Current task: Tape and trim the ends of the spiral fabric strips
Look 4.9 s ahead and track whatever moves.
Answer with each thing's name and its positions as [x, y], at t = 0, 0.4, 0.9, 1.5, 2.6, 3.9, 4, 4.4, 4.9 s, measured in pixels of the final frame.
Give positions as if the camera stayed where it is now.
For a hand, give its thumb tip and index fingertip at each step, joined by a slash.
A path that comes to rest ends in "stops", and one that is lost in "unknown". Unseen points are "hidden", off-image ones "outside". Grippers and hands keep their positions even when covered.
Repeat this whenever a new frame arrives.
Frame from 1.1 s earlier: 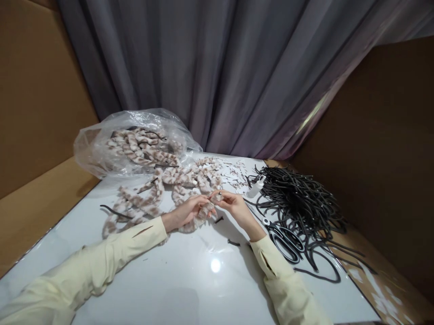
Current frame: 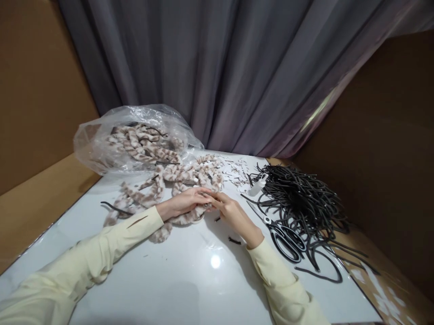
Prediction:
fluffy beige-and-white spiral fabric strip: [183, 218] [180, 217] [180, 219] [180, 218] [176, 210] [172, 216] [173, 216] [174, 218] [175, 219]
white tape roll with yellow core: hidden hidden hidden hidden [196, 215] [209, 201] stops
left hand: [212, 200]/[215, 195] [211, 204]/[217, 195] [210, 208]/[218, 197] [210, 205]/[218, 200] [207, 201]/[203, 207] [208, 185]/[204, 192] [206, 183]/[203, 189] [207, 185]/[206, 189] [206, 186]/[208, 187]
right hand: [220, 207]/[201, 197] [216, 206]/[200, 199] [215, 203]/[213, 204] [211, 210]/[211, 206] [220, 194]/[219, 186] [214, 195]/[206, 201] [212, 196]/[205, 201] [207, 204]/[204, 213] [211, 202]/[210, 186]

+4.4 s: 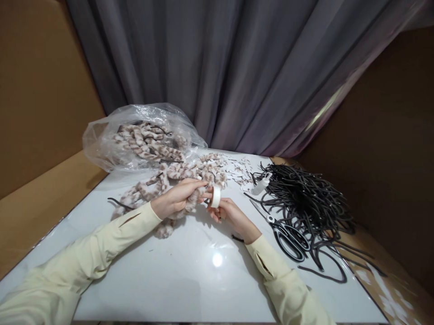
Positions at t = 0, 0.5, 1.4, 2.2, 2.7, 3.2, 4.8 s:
white tape roll with yellow core: [216, 197] [213, 197] [208, 196] [205, 204] [206, 203] [209, 206] [216, 201]
left hand: [211, 183]/[210, 187] [210, 184]/[212, 185] [207, 187]/[211, 186] [205, 189]/[208, 185] [206, 188]/[210, 188] [209, 196]/[211, 194] [209, 186]/[208, 189]
right hand: [210, 202]/[208, 211] [215, 200]/[214, 184] [214, 202]/[206, 193] [210, 201]/[210, 198] [209, 201]/[212, 202] [214, 197]/[216, 199] [223, 191]/[226, 189]

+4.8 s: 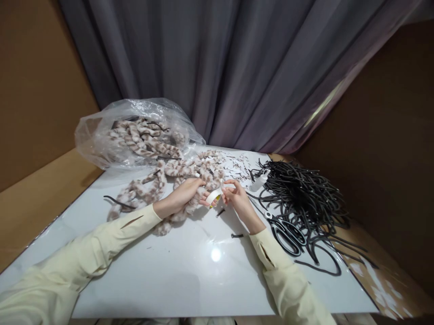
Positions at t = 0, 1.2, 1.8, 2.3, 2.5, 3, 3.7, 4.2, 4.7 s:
white tape roll with yellow core: [214, 198] [211, 191] [212, 191] [215, 207] [219, 214] [213, 222] [203, 208] [205, 211] [201, 214]
left hand: [207, 183]/[207, 186] [202, 175]/[205, 176] [203, 176]/[203, 182] [210, 190]/[204, 201] [208, 189]/[205, 194] [207, 192]/[205, 195] [205, 198]/[204, 203] [205, 200]/[203, 205] [202, 203]/[200, 209]
right hand: [222, 187]/[224, 186] [225, 189]/[224, 190] [236, 186]/[237, 191] [229, 203]/[226, 211] [225, 201]/[222, 208] [224, 202]/[219, 212] [213, 198]/[209, 204] [213, 199]/[211, 205] [211, 202]/[207, 201]

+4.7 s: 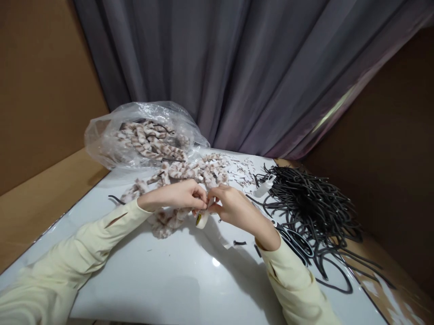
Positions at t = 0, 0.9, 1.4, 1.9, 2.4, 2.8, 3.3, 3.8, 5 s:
fluffy beige-and-white spiral fabric strip: [176, 218] [171, 210] [168, 211] [170, 205] stops
white tape roll with yellow core: [202, 218] [207, 218] [198, 214] [183, 225] [198, 229] [195, 224] [198, 206] [198, 199] [198, 201]
left hand: [204, 207]/[202, 214] [206, 194]/[207, 197] [205, 190]/[205, 194] [198, 171]/[198, 176] [193, 168]/[194, 172] [197, 179]/[198, 184] [201, 187]/[203, 193] [202, 183]/[202, 192] [201, 180]/[200, 190]
right hand: [213, 206]/[209, 206] [205, 191]/[217, 189] [212, 204]/[206, 191] [192, 223]/[200, 220] [191, 219]/[182, 219] [201, 209]/[192, 214] [211, 186]/[200, 187] [209, 185]/[201, 183] [209, 182]/[203, 171]

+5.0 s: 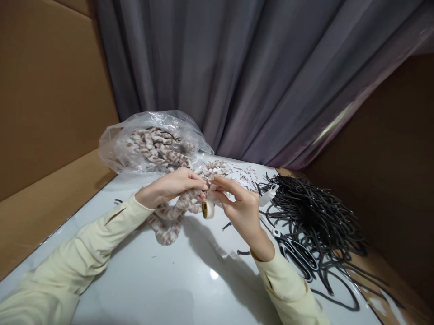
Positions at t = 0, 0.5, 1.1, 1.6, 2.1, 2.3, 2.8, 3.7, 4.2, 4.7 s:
left hand: [209, 188]/[208, 197] [212, 188]/[210, 195] [212, 186]/[212, 191] [212, 185]/[212, 192] [211, 186]/[209, 185] [211, 187]/[205, 184] [214, 195]/[203, 190] [218, 193]/[214, 194] [217, 193]/[214, 192] [218, 195]/[216, 196]
right hand: [217, 190]/[212, 180] [221, 192]/[221, 201] [219, 190]/[208, 193] [218, 190]/[208, 190] [215, 190]/[207, 188] [213, 191]/[206, 189] [212, 197]/[204, 191] [218, 200]/[212, 202] [211, 198]/[209, 202] [216, 200]/[214, 206]

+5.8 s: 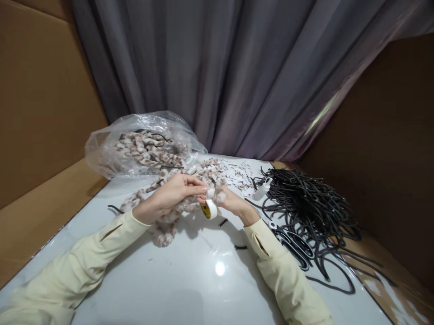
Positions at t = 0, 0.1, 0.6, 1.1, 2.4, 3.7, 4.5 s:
white tape roll with yellow core: [209, 209] [208, 209] [210, 200] [217, 190] [219, 185] [220, 190] [201, 206]
left hand: [212, 190]/[209, 191] [212, 190]/[209, 190] [212, 195]/[211, 197] [215, 202]/[213, 205] [215, 206]/[207, 205] [209, 210]/[207, 208] [204, 183]/[201, 185]
right hand: [206, 204]/[204, 201] [206, 203]/[206, 201] [213, 195]/[209, 192] [218, 186]/[217, 184] [226, 178]/[222, 179] [229, 179]/[227, 187] [203, 204]/[214, 173]

